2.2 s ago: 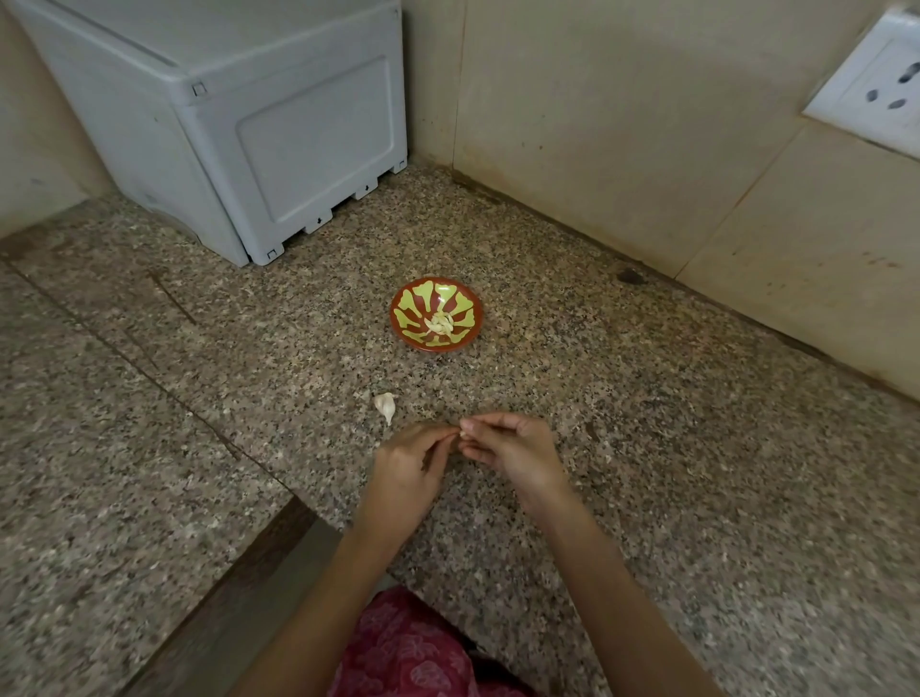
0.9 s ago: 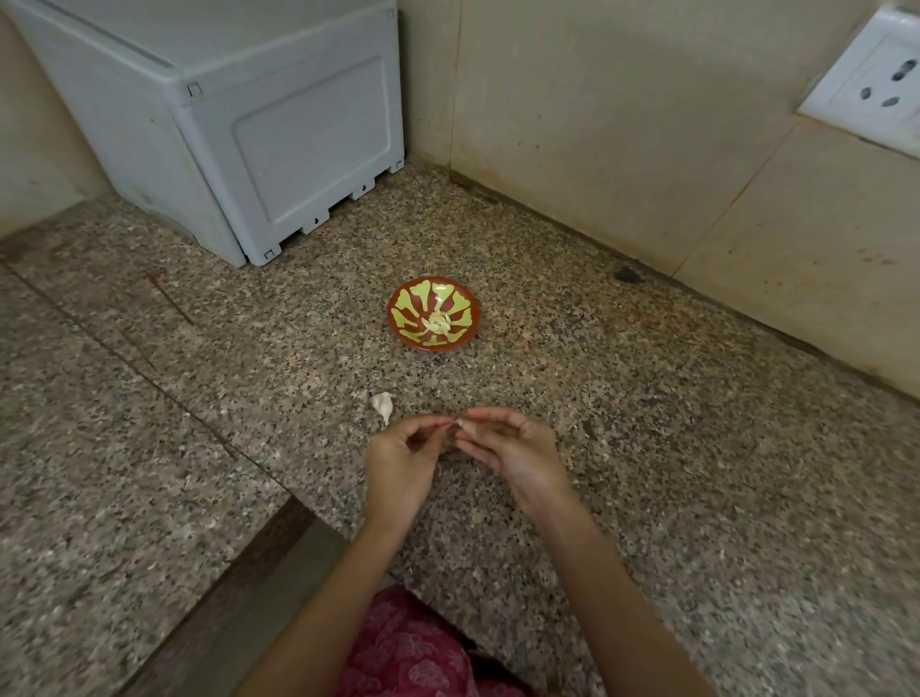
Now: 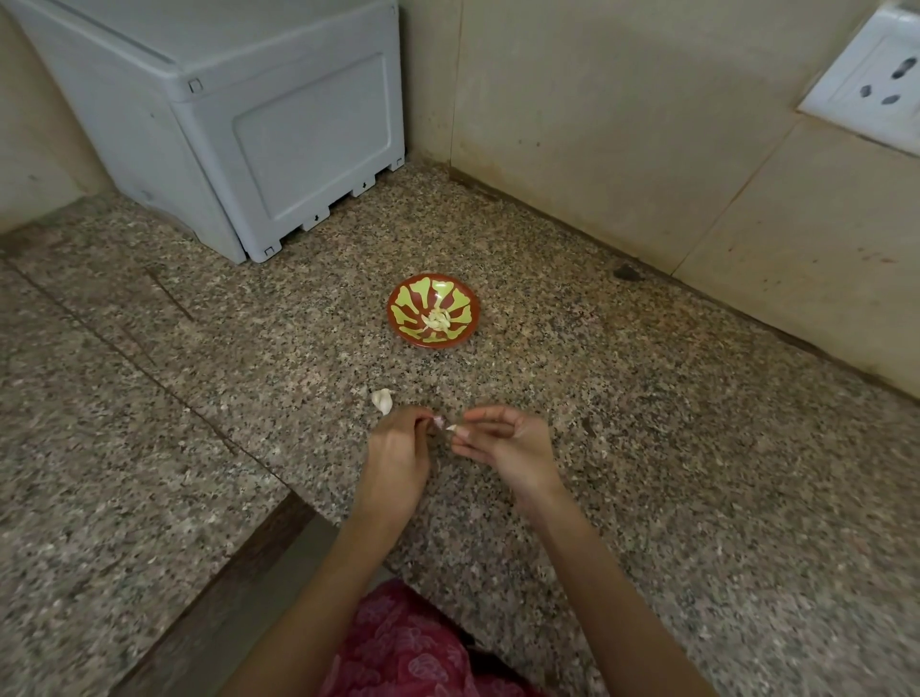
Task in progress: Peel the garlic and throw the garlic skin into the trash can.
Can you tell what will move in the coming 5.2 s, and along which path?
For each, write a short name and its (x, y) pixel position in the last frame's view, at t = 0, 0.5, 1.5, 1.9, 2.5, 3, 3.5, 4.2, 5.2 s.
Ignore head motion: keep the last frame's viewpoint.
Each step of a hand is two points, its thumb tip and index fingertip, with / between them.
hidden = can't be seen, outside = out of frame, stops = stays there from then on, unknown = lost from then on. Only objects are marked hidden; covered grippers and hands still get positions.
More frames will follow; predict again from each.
small garlic clove: (451, 428) (454, 427) (438, 423) (440, 418) (475, 383) stops
left hand: (421, 424)/(428, 415) (439, 436)/(437, 423) (427, 437)/(433, 418) (427, 431)/(435, 411) (414, 429)/(421, 411) (387, 457)/(394, 427) (394, 482)/(405, 450) (482, 470)/(470, 427) (438, 447)/(440, 440)
right hand: (458, 436)/(463, 420) (458, 437)/(466, 412) (471, 432)/(455, 423) (470, 429)/(452, 419) (484, 391)/(480, 381) (425, 458)/(428, 424) (501, 493)/(438, 463) (528, 449)/(523, 431) (529, 446)/(528, 433)

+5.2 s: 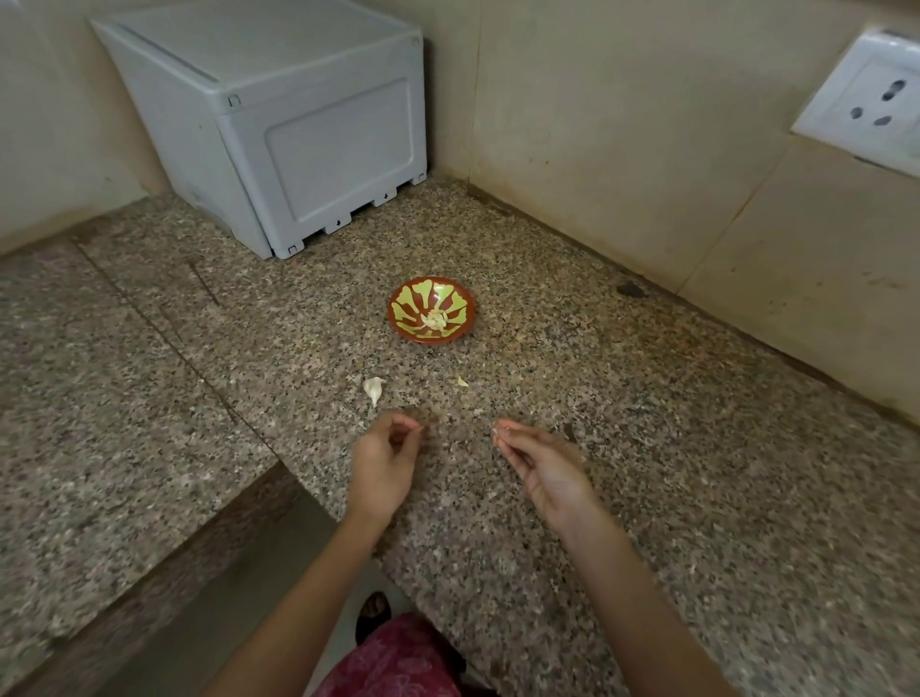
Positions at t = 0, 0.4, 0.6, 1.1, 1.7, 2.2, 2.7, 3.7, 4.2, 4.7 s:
small garlic clove: (461, 381) (461, 381) (461, 381) (461, 381) (461, 381) (461, 381) (461, 381) (461, 381) (456, 357) (451, 331)
bits of garlic skin: (497, 431) (368, 452) (162, 592) outside outside hidden hidden hidden hidden hidden
left hand: (417, 434)/(418, 428) (304, 486)/(295, 488) (88, 670)/(70, 685) outside outside outside outside (177, 571)/(191, 555) (357, 397)/(361, 380) (375, 391)/(374, 371)
right hand: (501, 440)/(503, 428) (371, 459)/(367, 446) (173, 601)/(163, 586) outside outside outside outside (270, 525)/(247, 517) (461, 382)/(464, 365) (460, 337)/(455, 328)

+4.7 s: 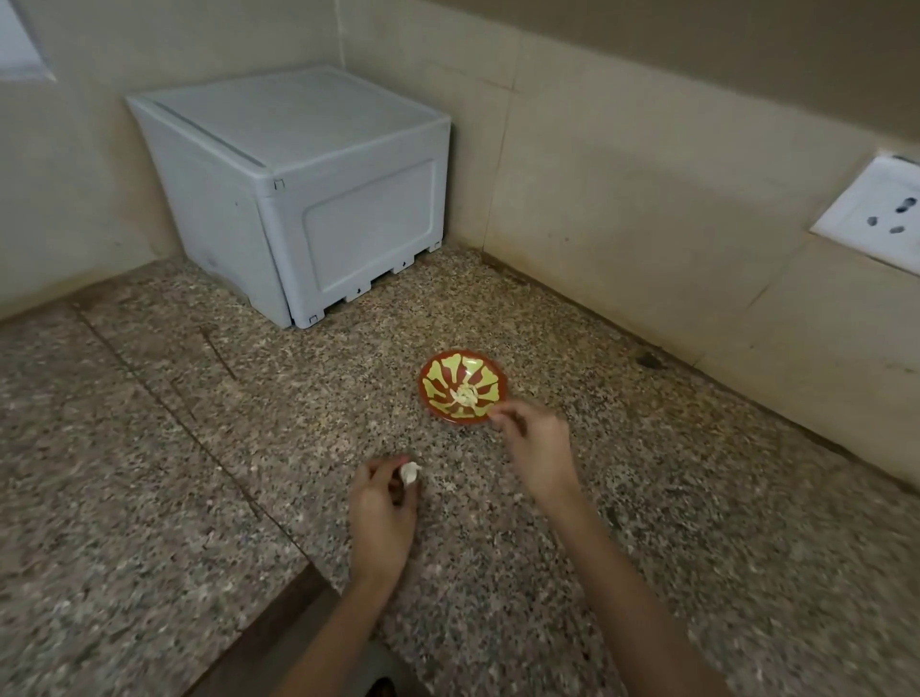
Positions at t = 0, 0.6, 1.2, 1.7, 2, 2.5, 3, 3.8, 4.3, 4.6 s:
small garlic clove: hidden hidden hidden (453, 462) (460, 472) (471, 491) (484, 511) (484, 504) (488, 500) (488, 495)
left hand: (412, 478)/(411, 455) (417, 473)/(411, 446) (418, 481)/(417, 447) (414, 481)/(408, 443) (437, 521)/(437, 501) (442, 524)/(446, 506) (470, 512)/(480, 497) (473, 512)/(479, 499) (468, 500)/(472, 486) (478, 504)/(484, 490)
right hand: (501, 419)/(494, 409) (425, 442)/(425, 432) (423, 467)/(421, 455) (452, 475)/(451, 460) (493, 506)/(485, 495) (503, 518)/(486, 487) (488, 522)/(487, 510) (487, 501)/(489, 497) (495, 511)/(493, 494) (494, 505)/(496, 491)

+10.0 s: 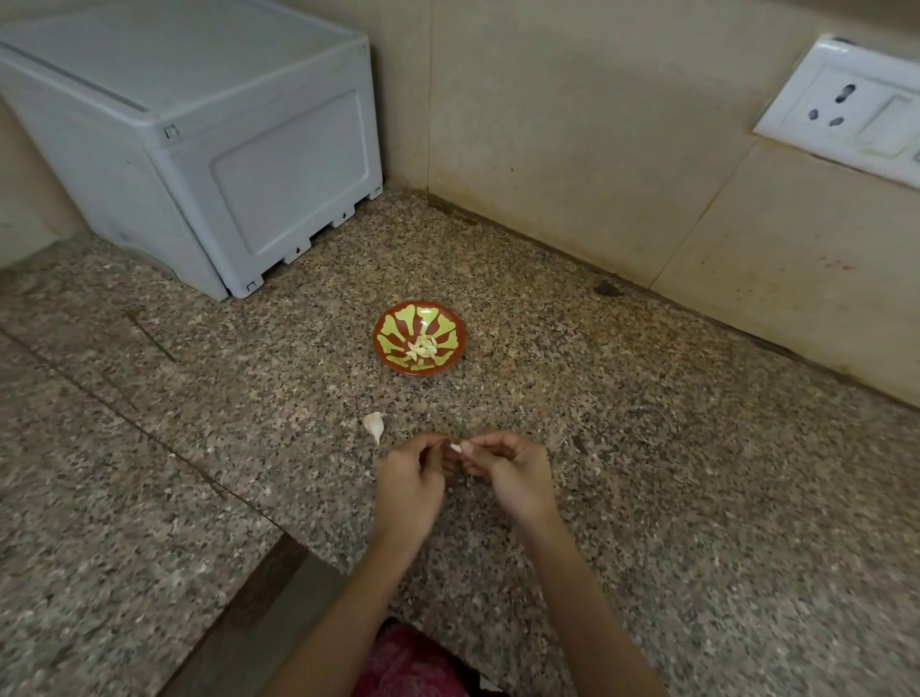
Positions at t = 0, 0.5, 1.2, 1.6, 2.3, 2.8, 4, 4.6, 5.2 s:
small garlic clove: (456, 447) (459, 448) (465, 447) (472, 436) (453, 435) (476, 414) stops
bits of garlic skin: hidden hidden hidden (460, 457) (460, 457) (460, 457) (476, 470) (296, 619) outside
left hand: (433, 446)/(448, 440) (439, 448)/(450, 443) (444, 445)/(455, 440) (445, 451)/(450, 442) (436, 441)/(443, 436) (424, 440)/(434, 437) (384, 492)/(397, 474) outside outside
right hand: (463, 451)/(463, 446) (467, 447)/(465, 446) (472, 443)/(471, 444) (480, 442)/(481, 436) (471, 456)/(466, 450) (484, 419)/(479, 406) (486, 474)/(467, 462) (314, 628)/(297, 616) outside

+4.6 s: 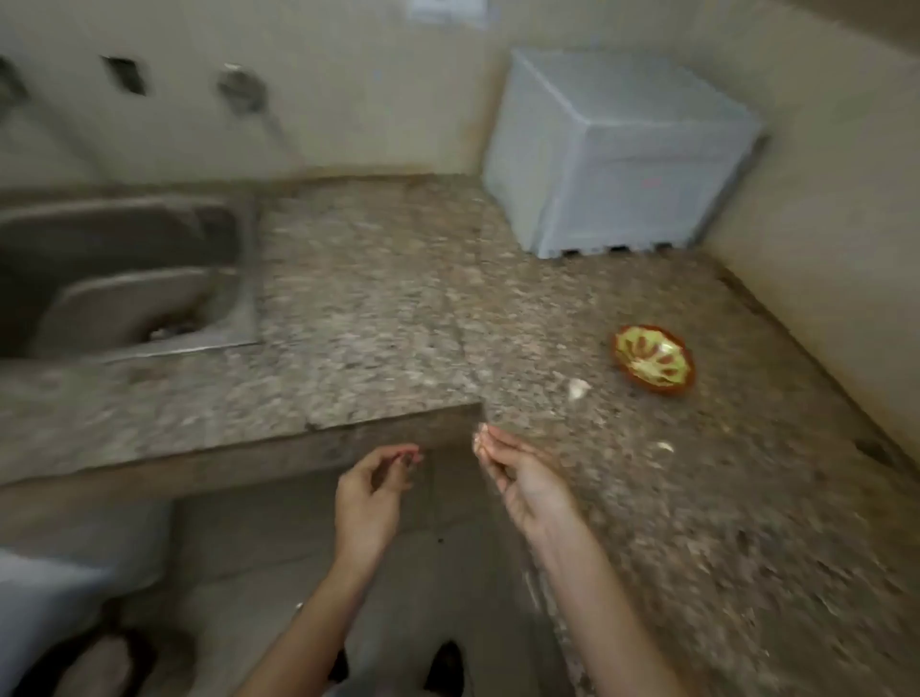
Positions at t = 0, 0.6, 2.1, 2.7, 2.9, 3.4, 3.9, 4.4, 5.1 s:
small garlic clove: (664, 447) (664, 447) (664, 447) (664, 447) (664, 447) (664, 447) (678, 371) (642, 354) hidden
bits of garlic skin: (480, 433) outside hidden hidden hidden hidden hidden hidden hidden
left hand: (402, 458)/(417, 449) outside outside (163, 531)/(186, 519) (375, 468)/(396, 467) (567, 404)/(584, 400) (576, 390)/(577, 375) (581, 388)/(587, 374) (579, 399)/(591, 380)
right hand: (478, 452)/(479, 433) outside (29, 683)/(4, 691) (259, 506)/(244, 495) (471, 472)/(458, 458) (667, 448)/(668, 431) (685, 379)/(685, 369) (649, 363)/(647, 353) (598, 394)/(604, 385)

